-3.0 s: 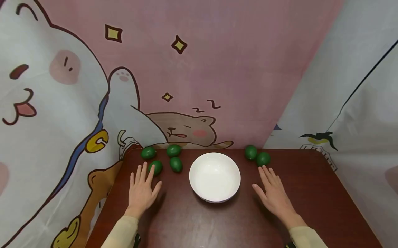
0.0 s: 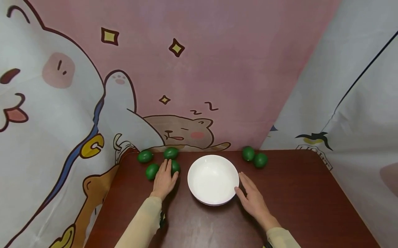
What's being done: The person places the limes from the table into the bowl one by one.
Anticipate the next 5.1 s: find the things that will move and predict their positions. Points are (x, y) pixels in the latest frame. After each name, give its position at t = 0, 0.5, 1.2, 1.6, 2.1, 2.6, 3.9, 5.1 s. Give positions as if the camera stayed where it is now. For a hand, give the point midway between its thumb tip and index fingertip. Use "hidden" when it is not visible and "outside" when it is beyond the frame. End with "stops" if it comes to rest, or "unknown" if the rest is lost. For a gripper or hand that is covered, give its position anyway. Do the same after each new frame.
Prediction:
green lime: (174, 167) (174, 167) (174, 167) (174, 167) (173, 169) (172, 171) (179, 162) (191, 164)
left hand: (178, 166) (179, 166) (179, 168) (179, 169) (177, 168) (176, 169) (184, 161) (195, 164)

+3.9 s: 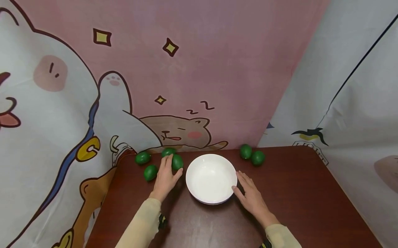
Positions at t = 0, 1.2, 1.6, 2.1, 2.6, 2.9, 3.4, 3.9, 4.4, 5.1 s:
green lime: (177, 163) (188, 164) (192, 167) (195, 170) (197, 173) (199, 175) (200, 177) (202, 179) stops
left hand: (182, 161) (193, 163) (197, 167) (200, 171) (203, 173) (205, 175) (206, 177) (208, 179) stops

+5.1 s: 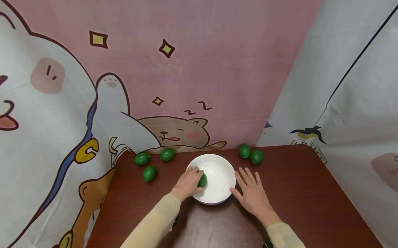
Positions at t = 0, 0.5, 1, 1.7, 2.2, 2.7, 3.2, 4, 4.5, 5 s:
left hand: (207, 181) (209, 181) (204, 178) (189, 173) (179, 172) (169, 172) (162, 173) (156, 172) stops

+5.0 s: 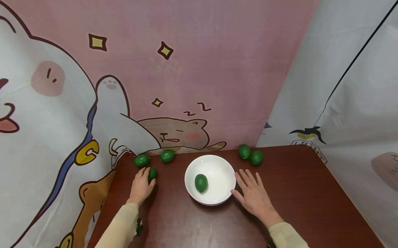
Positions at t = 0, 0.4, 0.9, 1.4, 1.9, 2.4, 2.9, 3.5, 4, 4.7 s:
green lime: (151, 174) (151, 175) (153, 175) (152, 176) (153, 176) (157, 176) (160, 175) (164, 173) (168, 173) (174, 174)
left hand: (155, 174) (156, 174) (157, 176) (157, 176) (157, 176) (161, 175) (165, 174) (168, 173) (172, 173) (179, 174)

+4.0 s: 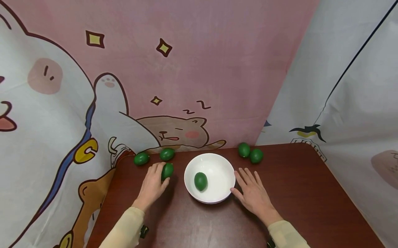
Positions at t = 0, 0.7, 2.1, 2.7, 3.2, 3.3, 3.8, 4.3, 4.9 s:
green lime: (167, 172) (174, 172) (185, 176) (190, 179) (195, 181) (196, 182) (200, 184) (203, 187) (204, 188)
left hand: (171, 171) (178, 172) (190, 177) (195, 180) (200, 182) (201, 183) (205, 184) (209, 187) (210, 188)

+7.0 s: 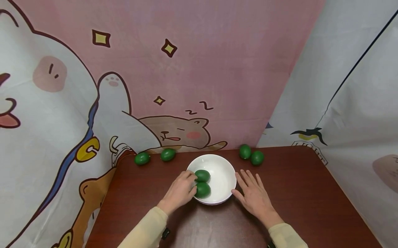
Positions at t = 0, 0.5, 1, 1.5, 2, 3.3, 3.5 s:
left hand: (200, 183) (194, 180) (186, 177) (181, 174) (178, 172) (175, 162) (175, 160)

